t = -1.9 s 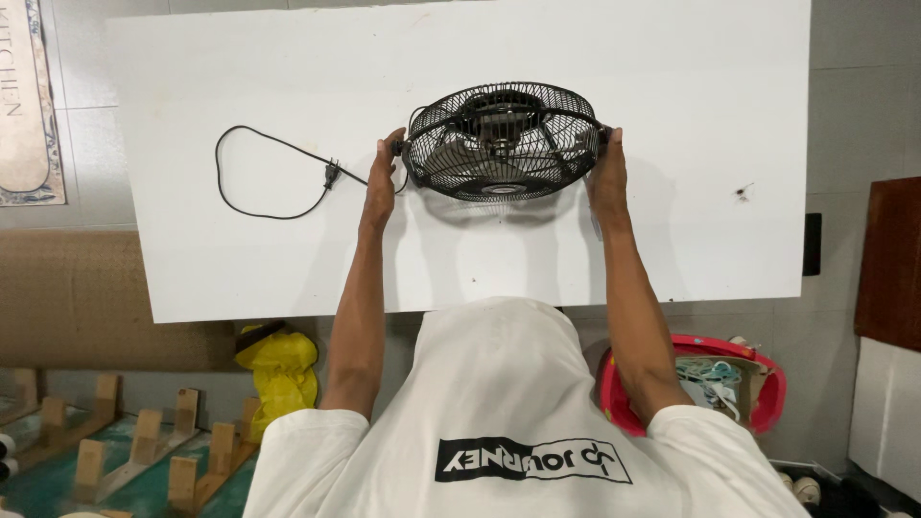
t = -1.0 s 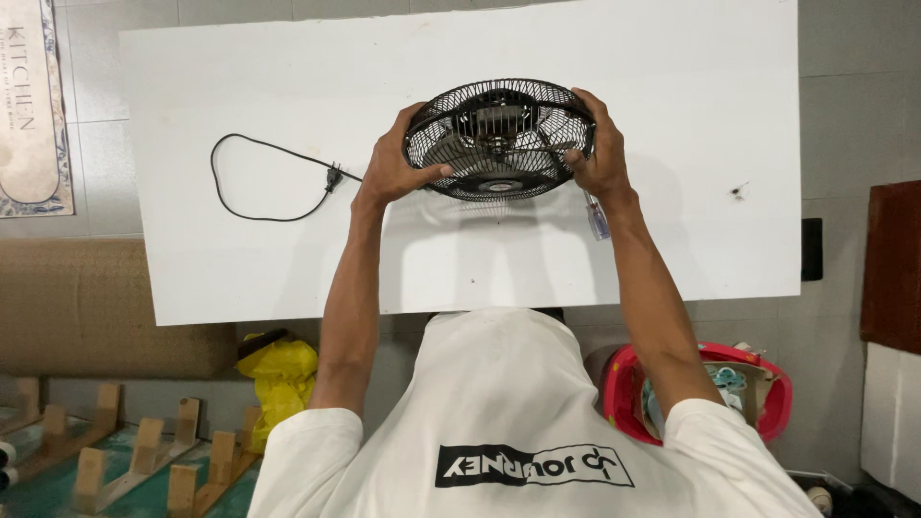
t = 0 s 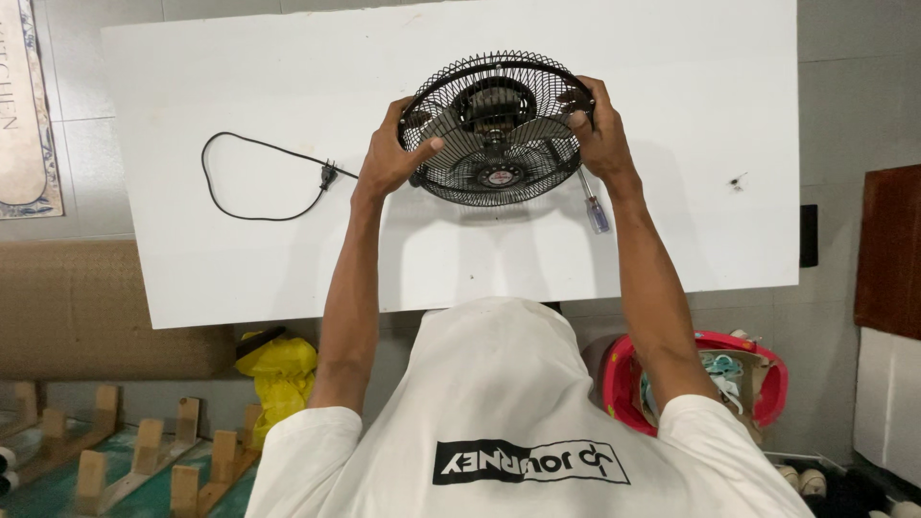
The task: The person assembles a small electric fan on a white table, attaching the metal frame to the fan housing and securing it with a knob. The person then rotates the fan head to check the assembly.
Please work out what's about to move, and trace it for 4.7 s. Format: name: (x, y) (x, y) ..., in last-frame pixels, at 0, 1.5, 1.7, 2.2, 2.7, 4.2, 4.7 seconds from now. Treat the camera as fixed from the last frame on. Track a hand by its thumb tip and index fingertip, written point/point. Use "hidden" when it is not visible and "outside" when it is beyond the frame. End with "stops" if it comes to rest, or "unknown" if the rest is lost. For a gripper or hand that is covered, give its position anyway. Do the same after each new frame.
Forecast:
left hand: (444, 143)/(415, 102) (380, 131)/(385, 152) (381, 131)/(387, 153) (383, 130)/(386, 162) (383, 133)/(379, 158) (383, 130)/(380, 158) (385, 146)/(385, 162)
right hand: (580, 112)/(571, 84) (604, 101)/(600, 141) (606, 101)/(596, 140) (610, 105)/(600, 138) (611, 111)/(600, 133) (610, 113)/(600, 136) (607, 119)/(591, 129)

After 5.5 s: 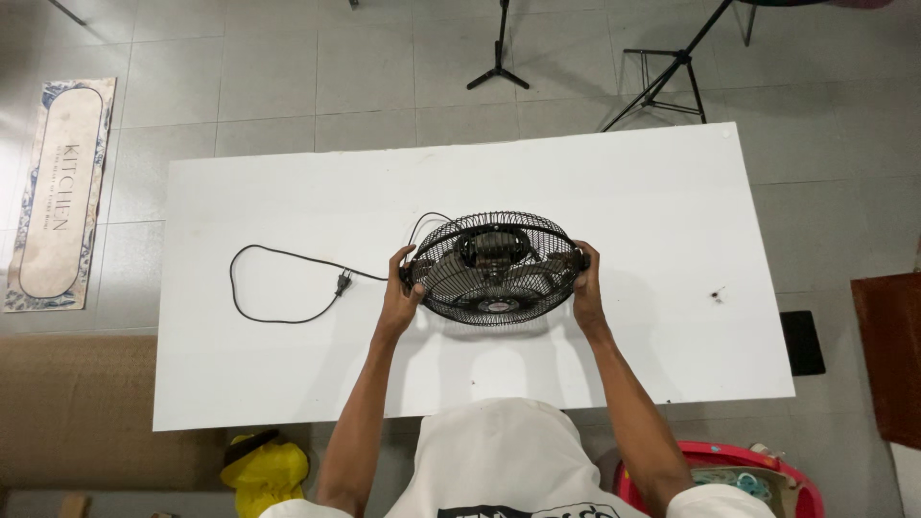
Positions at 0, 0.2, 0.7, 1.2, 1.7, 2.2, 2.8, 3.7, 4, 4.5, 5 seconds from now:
left hand: (421, 289)/(411, 248) (422, 286)/(416, 251) (452, 270)/(438, 236) (446, 243)/(439, 243) (443, 235)/(440, 258) (433, 267)/(424, 244) (442, 322)/(426, 262) (449, 318)/(432, 257) (440, 317)/(426, 255) (434, 288)/(426, 262) (429, 263)/(432, 264)
right hand: (582, 281)/(575, 244) (578, 281)/(573, 244) (561, 281)/(564, 237) (559, 251)/(561, 246) (557, 241)/(565, 264) (572, 285)/(570, 235) (559, 324)/(571, 258) (551, 309)/(571, 254) (553, 319)/(570, 251) (561, 304)/(570, 263) (566, 286)/(576, 272)

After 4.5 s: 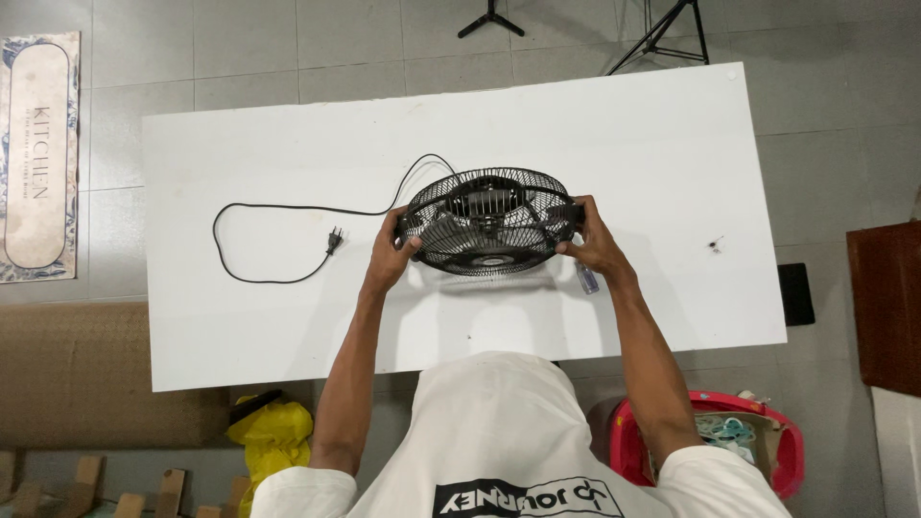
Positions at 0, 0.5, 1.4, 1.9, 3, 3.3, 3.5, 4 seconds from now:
left hand: (421, 238)/(411, 209) (414, 210)/(418, 212) (434, 267)/(407, 203) (433, 267)/(409, 205) (418, 219)/(409, 197) (416, 200)/(412, 211) (415, 193)/(414, 215) (414, 189)/(416, 210)
right hand: (555, 249)/(565, 205) (560, 231)/(571, 216) (550, 259)/(567, 191) (546, 260)/(562, 199) (557, 232)/(556, 188) (561, 209)/(557, 202) (561, 199)/(553, 202) (562, 194)/(550, 201)

